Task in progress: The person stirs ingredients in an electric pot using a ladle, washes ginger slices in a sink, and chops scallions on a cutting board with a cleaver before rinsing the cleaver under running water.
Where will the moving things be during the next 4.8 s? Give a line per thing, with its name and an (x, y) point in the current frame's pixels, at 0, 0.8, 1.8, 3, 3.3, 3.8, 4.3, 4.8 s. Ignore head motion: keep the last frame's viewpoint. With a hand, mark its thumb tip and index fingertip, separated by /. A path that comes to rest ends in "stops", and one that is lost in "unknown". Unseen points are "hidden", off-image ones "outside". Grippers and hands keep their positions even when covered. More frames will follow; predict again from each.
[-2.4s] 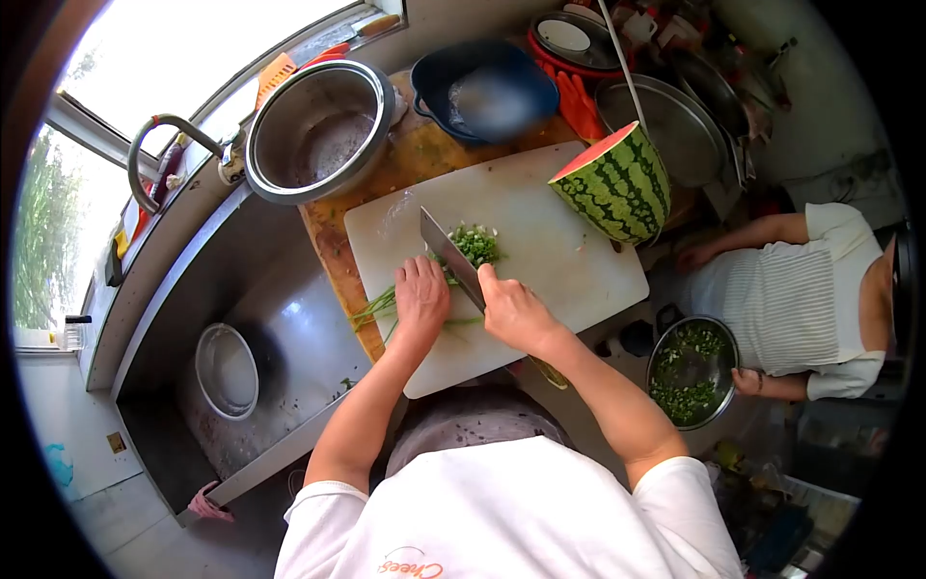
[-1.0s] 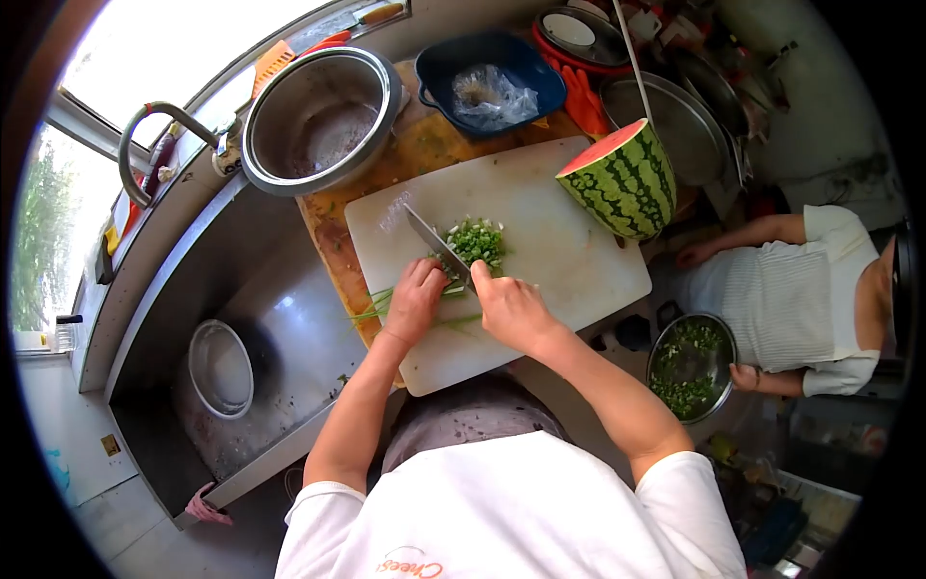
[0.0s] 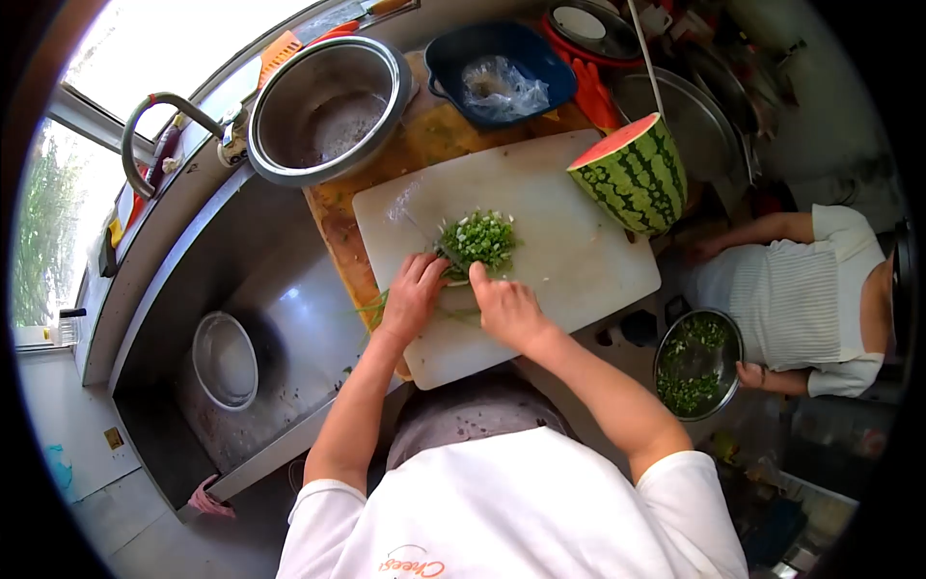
steel cleaver with yellow-green handle: (440, 249) (458, 237) (437, 260) (424, 270) (425, 261) (418, 272) (413, 283) (414, 286)
left hand: (442, 280)/(443, 270) (439, 292)/(440, 279) (430, 309)/(435, 278) (424, 301)/(426, 296) (423, 303)/(424, 296) (417, 310)/(419, 302) (410, 313)/(416, 302) (407, 312)/(414, 304)
right hand: (491, 296)/(484, 276) (503, 292)/(496, 267) (483, 308)/(477, 281) (481, 325)/(472, 305) (481, 318)/(471, 296) (478, 328)/(470, 311) (472, 335)/(462, 312) (469, 336)/(461, 315)

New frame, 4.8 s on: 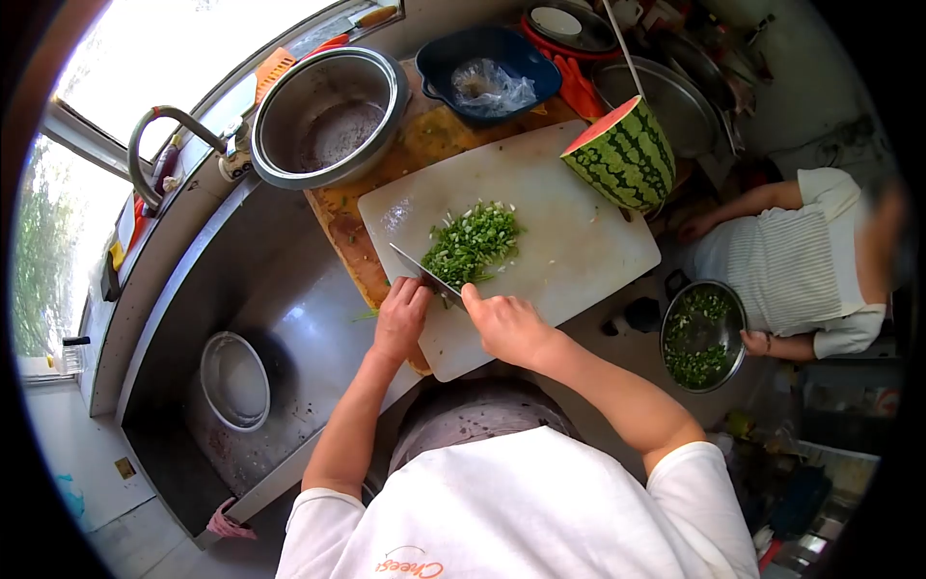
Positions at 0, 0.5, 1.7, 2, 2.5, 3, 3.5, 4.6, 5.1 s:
steel cleaver with yellow-green handle: (428, 274) (425, 273) (449, 272) (443, 266) (447, 275) (443, 278) (442, 275) (430, 292) (540, 239)
left hand: (421, 304)/(428, 295) (419, 305)/(426, 295) (437, 305)/(445, 293) (437, 307)/(445, 295) (436, 306)/(444, 293) (433, 310)/(442, 298) (429, 314)/(438, 302) (420, 309)/(418, 308) (446, 293)/(413, 266)
right hand: (486, 318)/(477, 298) (483, 316)/(472, 295) (503, 310)/(491, 288) (504, 310)/(492, 288) (506, 312)/(493, 289) (499, 316)/(487, 296) (495, 309)/(483, 289) (490, 321)/(477, 303) (558, 280)/(562, 257)

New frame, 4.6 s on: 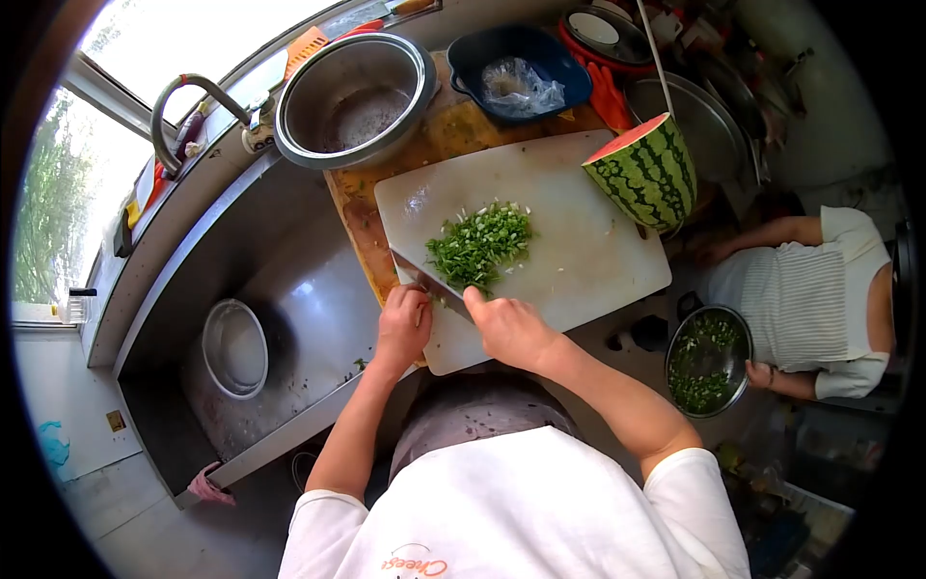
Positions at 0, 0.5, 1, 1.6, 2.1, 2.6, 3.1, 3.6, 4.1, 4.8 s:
steel cleaver with yellow-green handle: (434, 285) (551, 245) (527, 241) (665, 309) (731, 374) (732, 419) (715, 448) (741, 442) (648, 341) (507, 321)
bunch of green scallions: (479, 246) (479, 246) (501, 226) (646, 279) (703, 355) (684, 391) hidden hidden hidden hidden
left hand: (422, 301)/(421, 299) (450, 287)/(420, 257) (528, 241)/(509, 200) (670, 298)/(680, 275) (723, 389)/(734, 353) (700, 363)/(690, 361) (712, 425)/(732, 398) (707, 387)/(722, 377) (485, 290)/(483, 279) (467, 309)/(464, 273)
right hand: (490, 321)/(479, 301) (563, 289)/(571, 266) (529, 288)/(534, 256) (639, 364)/(654, 326) (711, 410)/(719, 399) (722, 478)/(727, 471) (707, 469)/(710, 472) (728, 487)/(737, 480) (642, 381)/(648, 369) (513, 367)/(519, 343)

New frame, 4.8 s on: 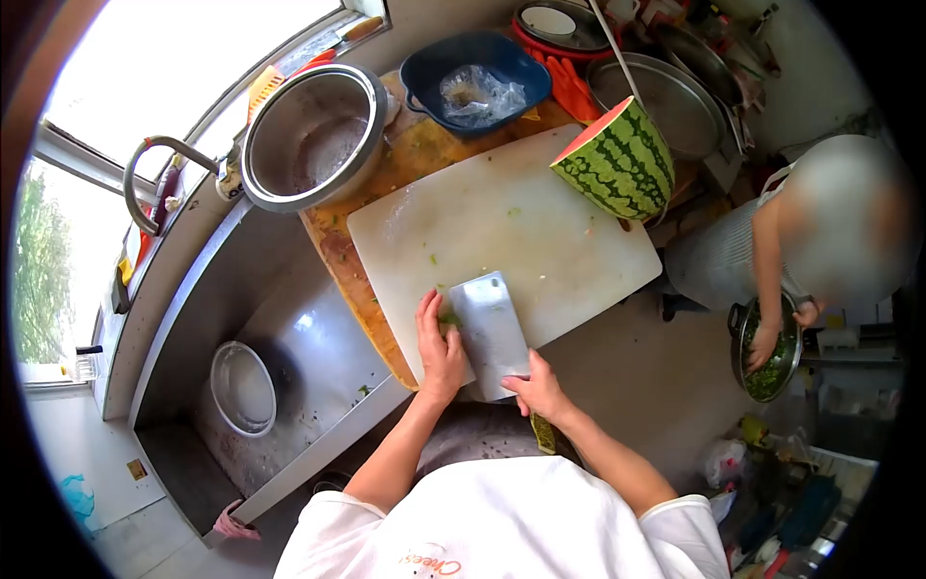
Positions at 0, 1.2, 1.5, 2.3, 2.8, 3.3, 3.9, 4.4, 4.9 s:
steel cleaver with yellow-green handle: (492, 337) (798, 469) (787, 413) (481, 286) (541, 190) (505, 219) (461, 237) (383, 284) (454, 285)
left hand: (448, 331)/(440, 297) (847, 349)/(845, 346) (751, 359)/(755, 354) (389, 332)/(390, 322) (326, 369)/(324, 367) (354, 360)/(352, 358) (309, 389)/(307, 388) (272, 400)/(273, 401) (305, 396)/(305, 396)
right hand: (504, 382)/(508, 357) (782, 478)/(788, 476) (762, 445)/(773, 433) (490, 330)/(497, 313) (574, 241)/(573, 229) (521, 258)/(526, 243) (471, 274)/(474, 264) (439, 323)/(404, 297) (498, 304)/(467, 290)

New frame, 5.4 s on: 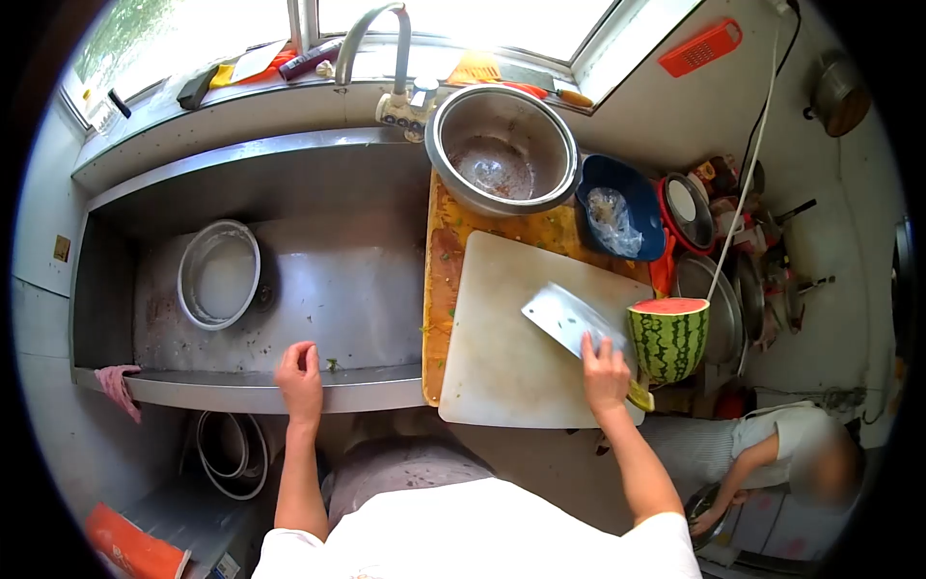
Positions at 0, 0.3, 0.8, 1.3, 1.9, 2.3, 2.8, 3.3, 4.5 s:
steel cleaver with yellow-green handle: (574, 324) (426, 257) (379, 324) (379, 272) (393, 213) (365, 187) (332, 190) (327, 194) (343, 204)
chrome faucet lever handle: (424, 85) (424, 85) (424, 85) (424, 85) (443, 91) stops
left hand: (312, 349)/(312, 348) (318, 338)/(320, 347) (280, 304)/(280, 302) (382, 125)/(380, 143) (453, 96)/(452, 96) (383, 189)/(392, 188) (298, 169)/(294, 175) (312, 182)/(337, 183) (338, 167)/(330, 158)
right hand: (589, 353)/(581, 329) (481, 299)/(470, 279) (398, 372)/(397, 352) (384, 313)/(388, 302) (384, 245)/(392, 239) (362, 223)/(367, 215) (329, 228)/(331, 215) (331, 252)/(331, 218) (361, 245)/(348, 221)

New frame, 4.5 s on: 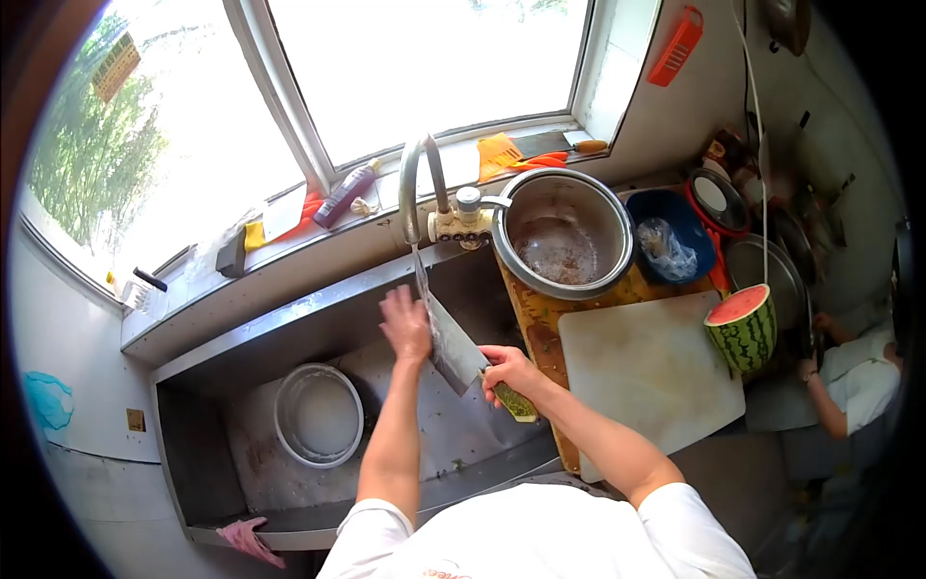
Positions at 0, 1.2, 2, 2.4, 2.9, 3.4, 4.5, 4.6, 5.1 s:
steel cleaver with yellow-green handle: (453, 346) (483, 362) (730, 415) (708, 398) (529, 403) (444, 350) (717, 437) (704, 437) (636, 435)
left hand: (421, 303)/(407, 295) (447, 347)/(418, 321) (627, 343)/(621, 345) (605, 355)/(601, 357) (465, 375)/(465, 377) (392, 399)/(398, 404) (502, 411)/(497, 406) (499, 412)/(494, 406) (443, 425)/(439, 420)
right hand: (486, 378)/(463, 359) (506, 410)/(496, 393) (719, 443)/(717, 445) (701, 428)/(701, 427) (552, 435)/(558, 433) (479, 384)/(482, 375) (708, 465)/(710, 467) (700, 465)/(702, 467) (629, 468)/(635, 469)

